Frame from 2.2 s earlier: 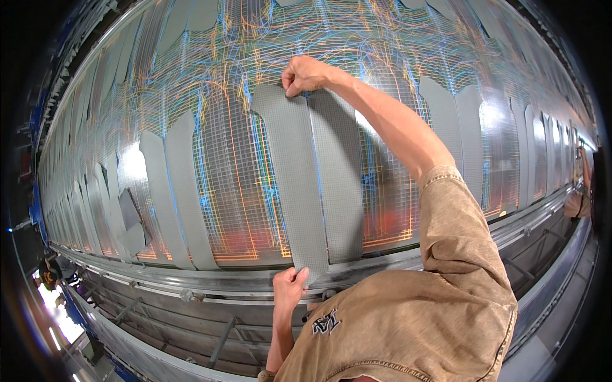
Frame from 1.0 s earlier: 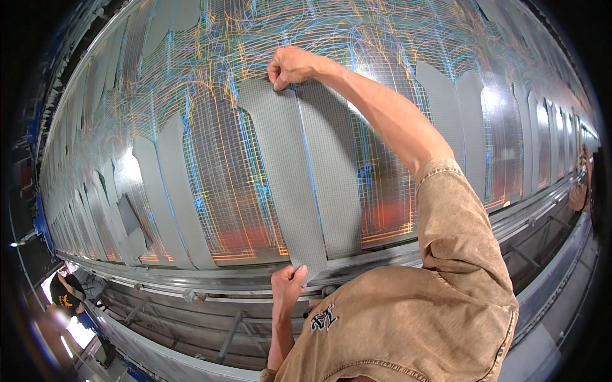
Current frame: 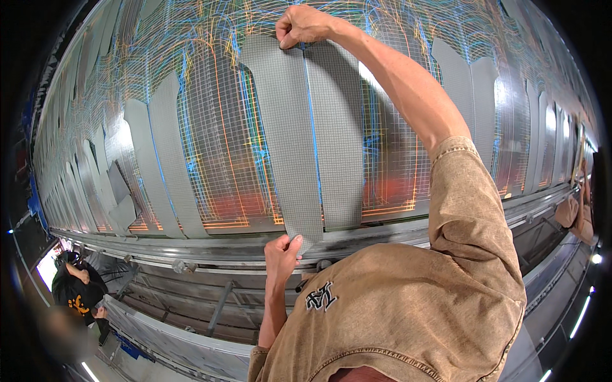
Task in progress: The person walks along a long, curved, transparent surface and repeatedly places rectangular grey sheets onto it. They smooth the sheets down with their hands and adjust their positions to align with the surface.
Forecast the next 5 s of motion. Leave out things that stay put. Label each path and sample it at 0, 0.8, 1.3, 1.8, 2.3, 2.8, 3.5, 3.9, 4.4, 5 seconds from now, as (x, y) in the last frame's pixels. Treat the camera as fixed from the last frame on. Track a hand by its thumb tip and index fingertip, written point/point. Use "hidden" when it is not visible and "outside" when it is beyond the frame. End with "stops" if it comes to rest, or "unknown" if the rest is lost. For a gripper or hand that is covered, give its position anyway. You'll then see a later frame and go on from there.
long grey textured sheet: (292, 137) (290, 135) (289, 134) (290, 135) (290, 137) (291, 137) (288, 142) (290, 145) (290, 150) (285, 147)
left hand: (299, 237)/(294, 251) (299, 235)/(291, 252) (300, 234)/(297, 248) (300, 234)/(292, 250) (299, 232)/(294, 247) (299, 232)/(291, 248) (299, 233)/(296, 245) (297, 229)/(295, 233) (277, 237)/(273, 226) (283, 238)/(278, 230)
right hand: (285, 46)/(285, 44) (284, 48)/(286, 44) (283, 48)/(287, 44) (282, 48)/(286, 44) (326, 21)/(322, 14) (320, 172)/(306, 134) (315, 146)/(296, 109) (314, 208)/(296, 178) (294, 216)/(294, 176) (291, 223)/(290, 180)

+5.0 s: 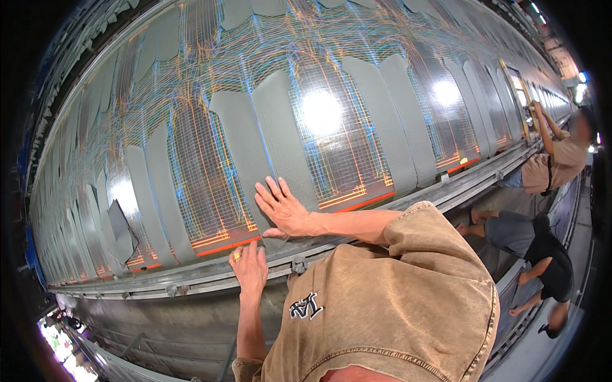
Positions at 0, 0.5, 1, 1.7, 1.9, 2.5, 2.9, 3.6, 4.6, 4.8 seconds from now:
long grey textured sheet: (145, 207) (145, 207) (145, 207) (145, 207) (145, 207) (150, 200) (151, 203) (147, 202) (150, 202) (135, 200)
left hand: (262, 251)/(256, 245) (267, 255)/(261, 248) (249, 261)/(236, 253) (185, 266)/(189, 260) (175, 261)/(177, 254) (171, 257)/(170, 256) (169, 256)/(169, 255) (169, 253)/(167, 257) (173, 262)/(174, 265) (169, 265)/(169, 269)
right hand: (266, 235)/(258, 196) (277, 225)/(260, 207) (270, 229)/(264, 216) (204, 213)/(208, 202) (195, 167)/(199, 159) (156, 136)/(160, 130) (159, 135)/(162, 131) (145, 146)/(147, 143) (146, 136)/(145, 134) (128, 140)/(130, 139)

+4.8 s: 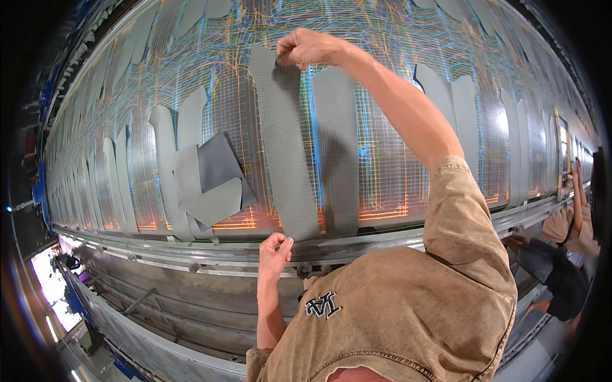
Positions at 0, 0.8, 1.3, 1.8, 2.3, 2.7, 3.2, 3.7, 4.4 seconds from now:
long grey textured sheet: (285, 145) (293, 148) (297, 147) (296, 148) stops
right hand: (285, 62)/(292, 61) (293, 76)/(294, 72) (295, 74)/(305, 71) (298, 75)/(299, 73) (305, 77)/(308, 77) (305, 78)/(309, 77) (306, 81)/(306, 78) stops

